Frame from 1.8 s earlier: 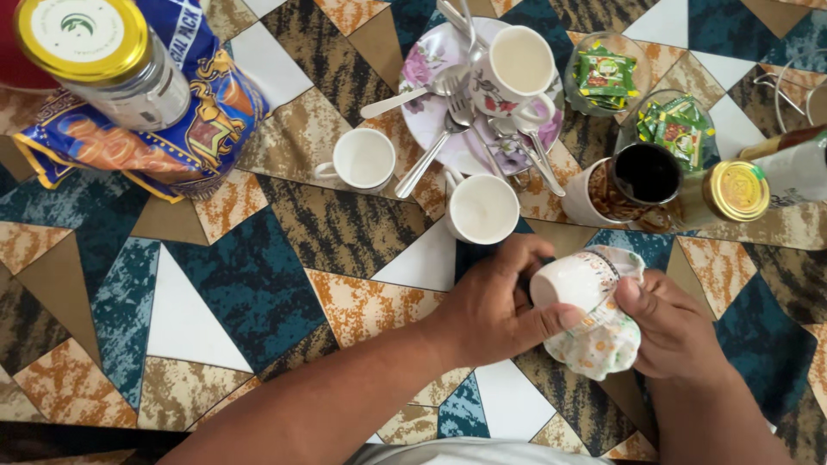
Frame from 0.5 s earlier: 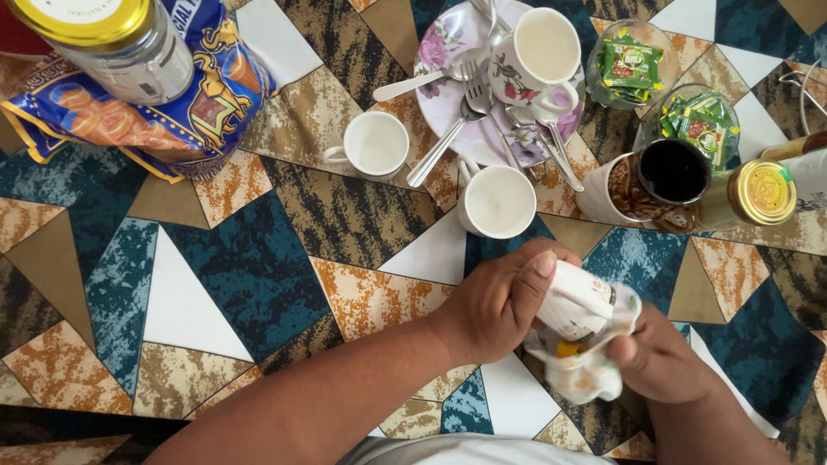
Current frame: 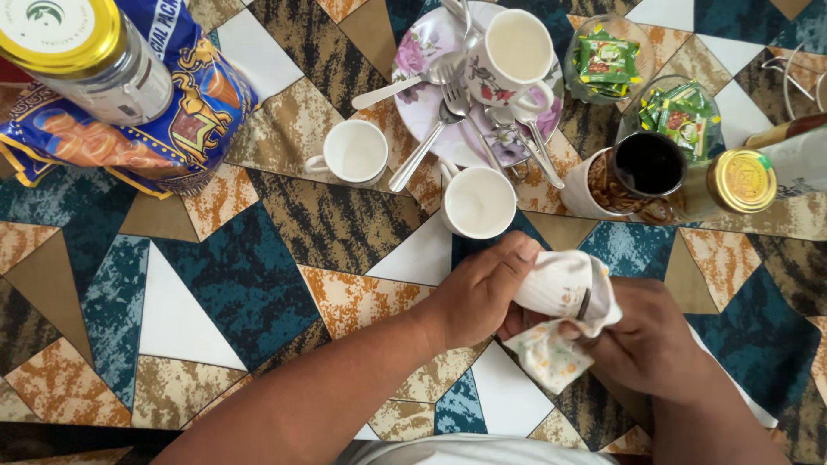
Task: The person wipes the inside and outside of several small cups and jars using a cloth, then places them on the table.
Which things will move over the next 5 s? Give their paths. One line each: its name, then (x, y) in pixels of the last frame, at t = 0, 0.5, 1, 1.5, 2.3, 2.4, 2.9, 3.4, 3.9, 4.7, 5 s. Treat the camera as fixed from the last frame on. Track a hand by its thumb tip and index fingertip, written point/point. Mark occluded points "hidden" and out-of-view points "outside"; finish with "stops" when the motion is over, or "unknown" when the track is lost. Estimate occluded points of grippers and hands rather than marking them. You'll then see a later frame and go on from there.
small white cup with patterned rim: (556, 285) (563, 290) (551, 280) (554, 284) (550, 293) (549, 295) (555, 296) (552, 307) (547, 317) (562, 306) (559, 296)
white floral-print cloth: (562, 342) (609, 295) (619, 305) (593, 297) (589, 299) (583, 298) (603, 275) (585, 276) (580, 288) (596, 284) (604, 285)
left hand: (526, 251)/(543, 275) (573, 355)/(564, 261) (575, 341)/(550, 247) (574, 330)/(543, 256) (574, 348)/(546, 273) (570, 351)/(543, 277) (577, 357)/(540, 274) (586, 378)/(569, 241) (564, 362)/(563, 296) (559, 350)/(568, 264) (558, 341)/(559, 265)
right hand: (565, 330)/(557, 314) (611, 307)/(594, 281) (648, 350)/(619, 300) (555, 342)/(585, 321) (562, 342)/(599, 321) (562, 347)/(592, 325) (591, 305)/(608, 299) (582, 325)/(589, 303) (579, 334)/(583, 293) (597, 300)/(583, 288) (594, 287)/(626, 282)

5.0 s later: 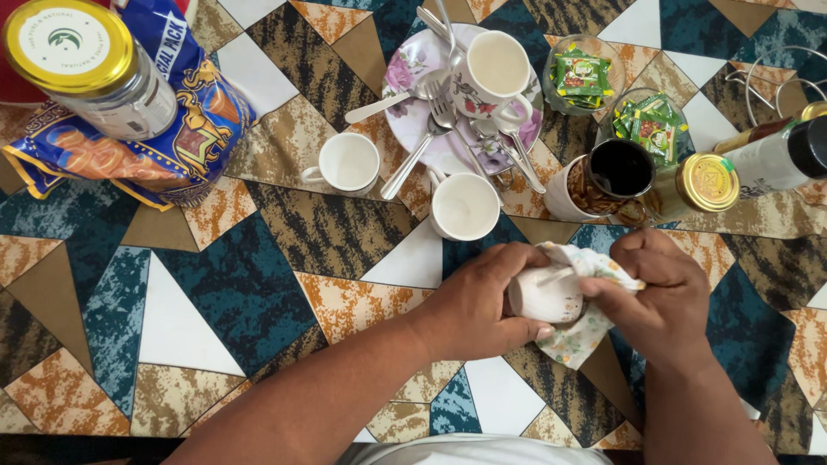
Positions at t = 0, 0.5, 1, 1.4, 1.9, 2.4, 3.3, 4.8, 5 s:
small white cup with patterned rim: (545, 294) (523, 293) (523, 293) (530, 289) (534, 298) (545, 295) (534, 291) stops
white floral-print cloth: (588, 284) (549, 286) (549, 283) (553, 282) (573, 291) (644, 263) (536, 335) (526, 331) (527, 338)
left hand: (546, 337)/(545, 265) (553, 329)/(522, 269) (556, 324)/(516, 272) (561, 329)/(531, 263) (566, 340)/(525, 278) (525, 292)/(554, 267) (527, 257)/(518, 281) (515, 248)/(513, 269) (515, 251)/(513, 269)
right hand: (578, 286)/(608, 280) (542, 353)/(560, 297) (540, 323)/(551, 272) (551, 325)/(553, 276) (568, 313)/(571, 298) (704, 242)/(670, 239) (504, 373)/(544, 331) (501, 381)/(524, 307) (510, 389)/(517, 315)

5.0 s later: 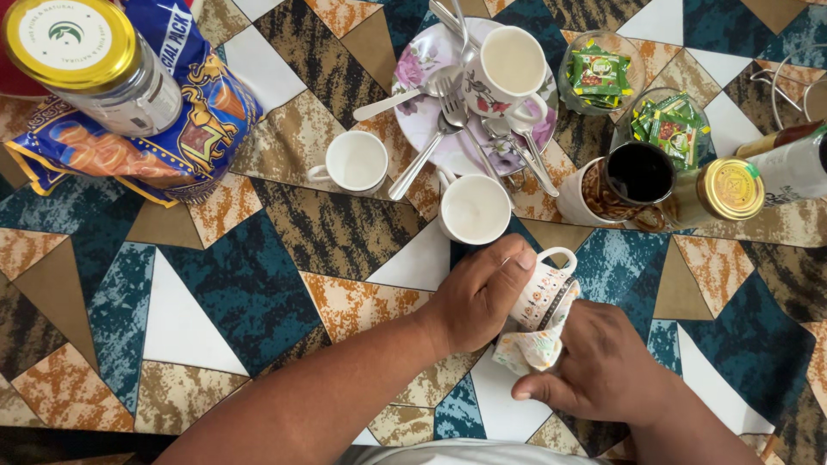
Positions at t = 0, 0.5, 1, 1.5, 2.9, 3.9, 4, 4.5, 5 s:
small white cup with patterned rim: (543, 293) (547, 301) (544, 290) (544, 312) (548, 300) (535, 303) (535, 301) (534, 310) (539, 304)
white floral-print cloth: (535, 345) (536, 346) (531, 340) (546, 360) (569, 327) (644, 332) (612, 334) (636, 322) (551, 335)
left hand: (525, 256)/(522, 274) (537, 266)/(533, 281) (529, 256)/(525, 271) (534, 270)/(529, 291) (536, 261)/(535, 281) (517, 246)/(541, 295) (517, 243)/(543, 292) (519, 259)/(543, 290) (529, 265)/(536, 293)
right hand: (517, 397)/(526, 321) (514, 389)/(536, 339) (503, 376)/(534, 311) (545, 389)/(533, 356) (512, 355)/(538, 329) (674, 383)/(645, 304) (633, 392)/(605, 297) (722, 390)/(650, 293) (516, 383)/(543, 327)

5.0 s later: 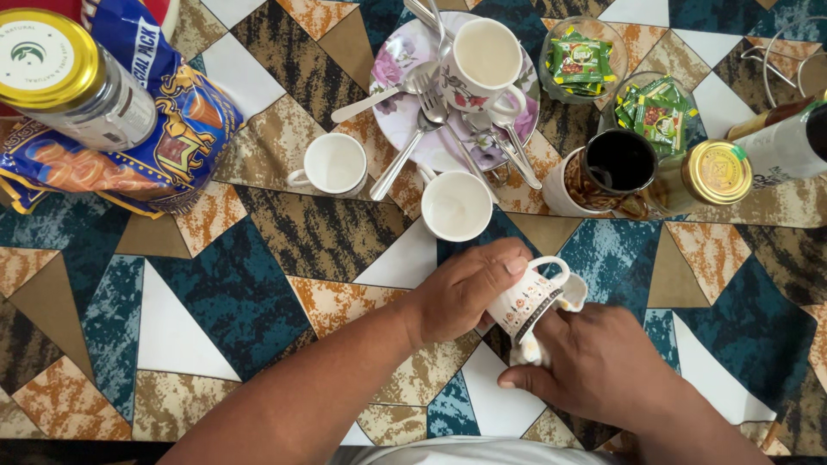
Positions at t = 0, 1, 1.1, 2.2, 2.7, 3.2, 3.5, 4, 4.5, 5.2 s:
small white cup with patterned rim: (526, 300) (526, 297) (524, 308) (533, 275) (529, 268) (541, 285) (534, 307) (552, 325) (545, 326) (541, 325)
white floral-print cloth: (543, 331) (529, 346) (521, 360) (563, 298) (556, 319) (610, 280) (568, 278) (563, 287) stops
left hand: (514, 262)/(524, 289) (508, 254)/(516, 275) (509, 261)/(519, 290) (548, 325)/(546, 236) (547, 317)/(540, 235) (548, 335)/(549, 253) (566, 366)/(559, 266) (573, 377)/(539, 285) (566, 365)/(548, 297) (554, 382)/(545, 297)
right hand: (508, 381)/(535, 322) (509, 391)/(525, 333) (525, 415)/(520, 347) (556, 319)/(556, 298) (535, 360)/(533, 335) (680, 287)/(627, 283) (562, 307)/(573, 279) (554, 311)/(561, 281) (560, 307)/(566, 299) (545, 306)/(562, 281)

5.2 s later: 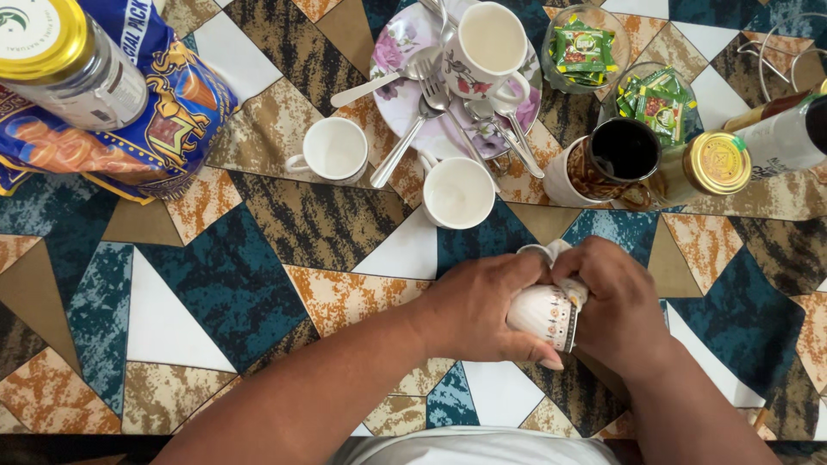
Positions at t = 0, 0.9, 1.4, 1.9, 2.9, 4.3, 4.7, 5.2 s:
small white cup with patterned rim: (543, 315) (541, 293) (549, 311) (546, 325) (544, 317) (549, 297) stops
white floral-print cloth: (569, 278) (588, 260) (586, 288) (583, 308) (590, 296) (652, 261) (642, 257) (612, 273)
left hand: (557, 372)/(546, 288) (549, 340)/(551, 259) (547, 329)/(556, 266) (549, 344)/(546, 271) (536, 342)/(551, 266) (544, 334)/(562, 262) (546, 357)/(558, 262) (545, 347)/(536, 235)
right hand: (545, 297)/(564, 272) (582, 257)/(603, 231) (545, 303)/(555, 263) (546, 315)/(559, 284) (552, 306)/(568, 277) (738, 250)/(689, 229) (702, 257)/(670, 224) (727, 270)/(610, 250)

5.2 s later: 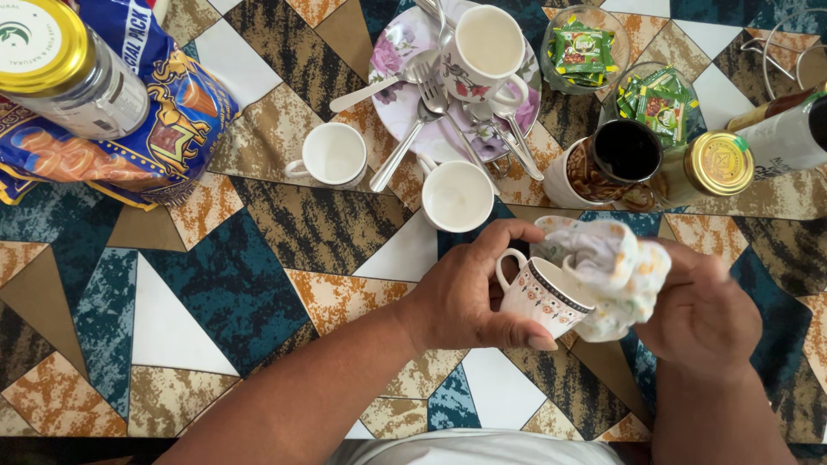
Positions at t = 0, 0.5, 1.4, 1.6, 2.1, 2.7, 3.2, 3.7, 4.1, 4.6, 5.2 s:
small white cup with patterned rim: (544, 297) (536, 303) (545, 292) (548, 290) (545, 300) (556, 317) (543, 294) (553, 293) (545, 297) (542, 284) (546, 311)
white floral-print cloth: (612, 274) (574, 290) (585, 286) (610, 282) (583, 299) (607, 334) (581, 316) (636, 254) (583, 262) (574, 288) (612, 292)
left hand: (544, 349)/(536, 236) (557, 364)/(532, 250) (561, 339)/(532, 259) (552, 335)/(538, 253) (545, 332)/(551, 262) (552, 357)/(570, 284) (552, 352)/(579, 249) (543, 343)/(560, 255) (545, 362)/(540, 257) (546, 325)/(545, 252) (553, 371)/(545, 256)
right hand: (729, 270)/(611, 251) (603, 326)/(579, 294) (600, 310)/(590, 308) (639, 283)/(628, 280) (589, 320)/(588, 297) (627, 347)/(587, 319) (595, 300)/(588, 293) (705, 228)/(673, 188) (592, 285)/(573, 261) (584, 278)/(569, 273) (639, 285)/(621, 274)

